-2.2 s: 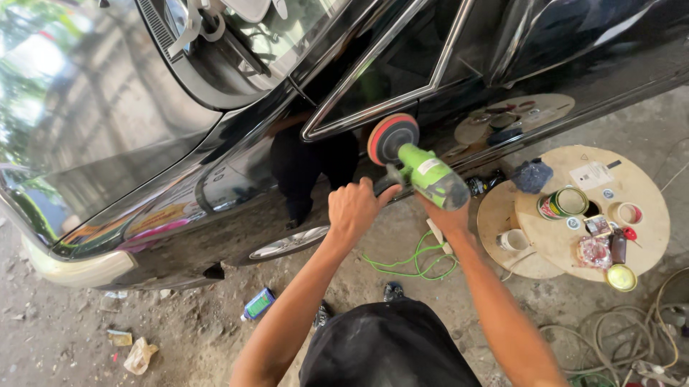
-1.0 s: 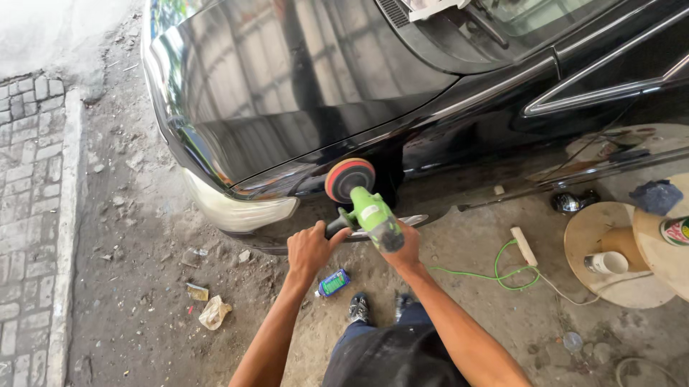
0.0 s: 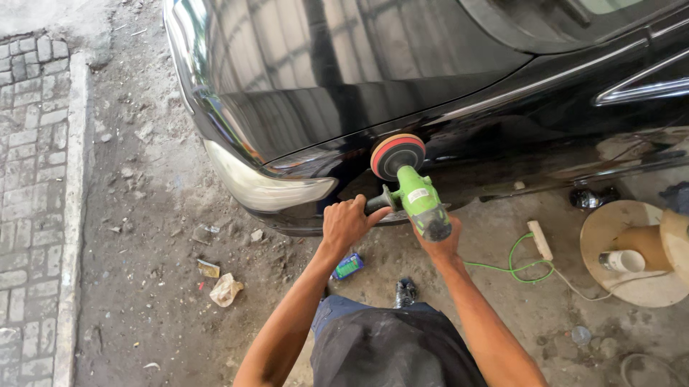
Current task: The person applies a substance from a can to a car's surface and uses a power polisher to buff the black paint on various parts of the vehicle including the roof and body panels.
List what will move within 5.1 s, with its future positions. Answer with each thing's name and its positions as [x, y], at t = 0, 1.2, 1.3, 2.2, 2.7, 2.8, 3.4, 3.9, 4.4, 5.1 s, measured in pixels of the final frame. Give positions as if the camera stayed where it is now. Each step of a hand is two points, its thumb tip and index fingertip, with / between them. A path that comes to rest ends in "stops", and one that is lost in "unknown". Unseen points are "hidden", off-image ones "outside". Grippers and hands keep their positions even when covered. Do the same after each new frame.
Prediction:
green power polisher with red pad: [415, 191] [406, 206] [393, 206] [425, 214] [470, 199] [453, 203] [406, 210] [385, 203] [457, 201] [476, 187]
left hand: [389, 210]/[359, 214] [382, 222]/[354, 221] [373, 224]/[347, 225] [409, 229]/[380, 226] [448, 212]/[418, 207] [433, 216]/[405, 211] [384, 225]/[357, 222] [365, 222]/[339, 220] [435, 216]/[405, 212] [458, 205]/[426, 205]
right hand: [409, 215]/[417, 211] [400, 232]/[405, 226] [395, 232]/[400, 226] [418, 233]/[424, 227] [450, 218]/[458, 213] [436, 222]/[445, 213] [403, 236]/[409, 231] [391, 225]/[397, 216] [452, 223]/[458, 217] [468, 213]/[473, 207]

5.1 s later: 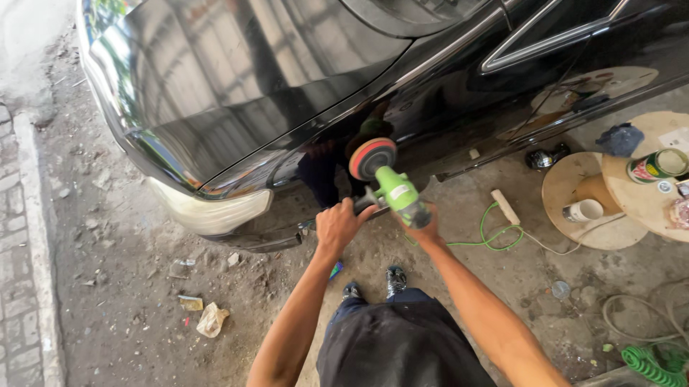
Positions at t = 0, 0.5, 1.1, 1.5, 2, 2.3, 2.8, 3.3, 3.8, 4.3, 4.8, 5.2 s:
green power polisher with red pad: [394, 187] [347, 210] [449, 178] [419, 180] [359, 199] [415, 171] [398, 178] [458, 125] [468, 110] [464, 116] [532, 140] [661, 247]
left hand: [376, 209]/[347, 215] [335, 232]/[312, 240] [433, 195]/[403, 198] [405, 199]/[376, 203] [349, 222]/[326, 233] [400, 192]/[371, 199] [389, 200]/[361, 212] [443, 145]/[405, 159] [448, 129]/[407, 143] [444, 137]/[404, 148] [520, 155]/[480, 136] [672, 221]/[663, 193]
right hand: [395, 213]/[399, 205] [362, 226]/[364, 217] [444, 201]/[448, 193] [424, 205]/[426, 196] [376, 214]/[377, 199] [421, 195]/[424, 188] [413, 199]/[417, 186] [458, 154]/[469, 141] [465, 137]/[478, 110] [462, 140]/[473, 113] [537, 170]/[562, 132] outside

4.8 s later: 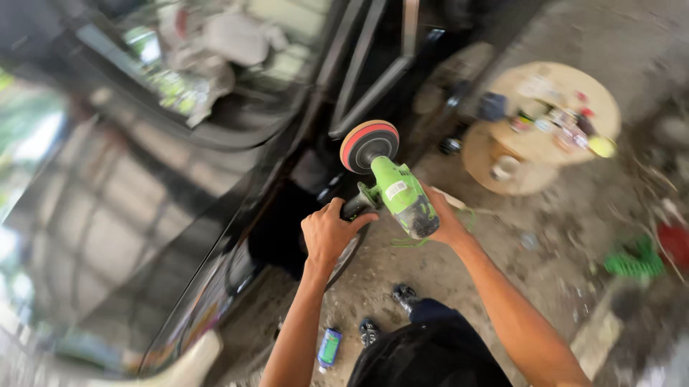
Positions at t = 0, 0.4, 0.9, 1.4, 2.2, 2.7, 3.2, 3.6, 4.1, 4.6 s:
green power polisher with red pad: [393, 184] [550, 210] [610, 164] [631, 117] [605, 118] [602, 114] [596, 134] stops
grey respirator mask: [221, 45] [221, 45] [221, 45] [221, 45] [221, 45] [221, 45] [221, 45] [221, 45] [227, 94] outside
left hand: [377, 217]/[341, 215] [515, 210]/[498, 191] [566, 155]/[562, 137] [592, 113]/[601, 88] [592, 140]/[587, 124] [594, 132]/[580, 115] [549, 126]/[544, 97] [413, 150]/[388, 122] [249, 109]/[180, 63] outside
right hand: [398, 221]/[400, 182] [549, 229]/[554, 210] [607, 196]/[622, 168] [608, 123]/[647, 118] [595, 123]/[626, 110] [584, 131]/[604, 122] [544, 118]/[537, 114] [404, 146]/[394, 129] [250, 109]/[227, 51] [398, 10]/outside

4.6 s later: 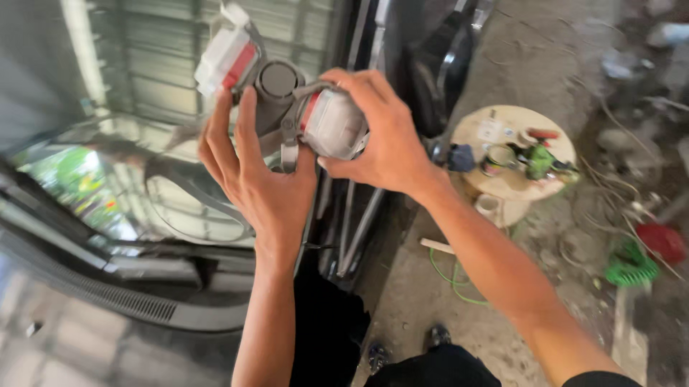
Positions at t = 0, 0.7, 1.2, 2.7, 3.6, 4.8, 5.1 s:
grey respirator mask: [282, 95] [597, 107] [530, 117] [494, 112] stops
phone in patterned case: hidden hidden hidden hidden [144, 242] [556, 165] [563, 122]
left hand: [300, 143]/[252, 97] [578, 144]/[578, 87] [542, 124]/[518, 118] [487, 146]/[477, 124] [154, 248]/[138, 246] [524, 182]/[522, 180] [535, 138]/[532, 133]
right hand: [330, 162]/[331, 84] [592, 150]/[650, 110] [533, 143]/[561, 115] [491, 144]/[486, 109] [182, 241]/[181, 218] [529, 195]/[564, 173] [548, 152]/[574, 123]

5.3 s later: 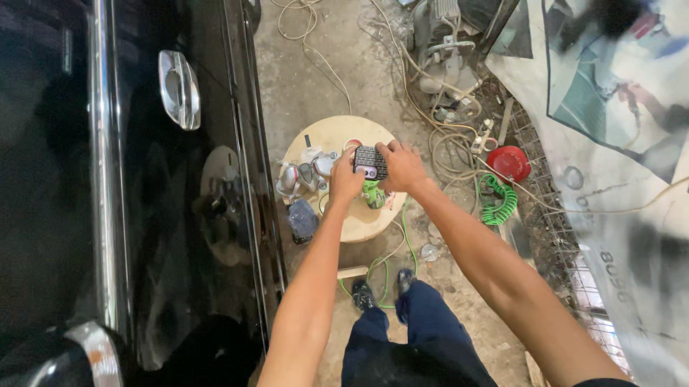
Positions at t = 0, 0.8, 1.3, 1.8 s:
green power polisher with red pad: [372, 191] [372, 191] [359, 175] [359, 169]
phone in patterned case: [370, 162] [366, 115] stops
left hand: [363, 168]/[354, 145] [337, 134]/[330, 126] [337, 206]/[318, 182] [334, 214]/[317, 183]
right hand: [382, 187]/[378, 145] [368, 138]/[361, 113] [378, 190]/[366, 173] [379, 197]/[378, 173]

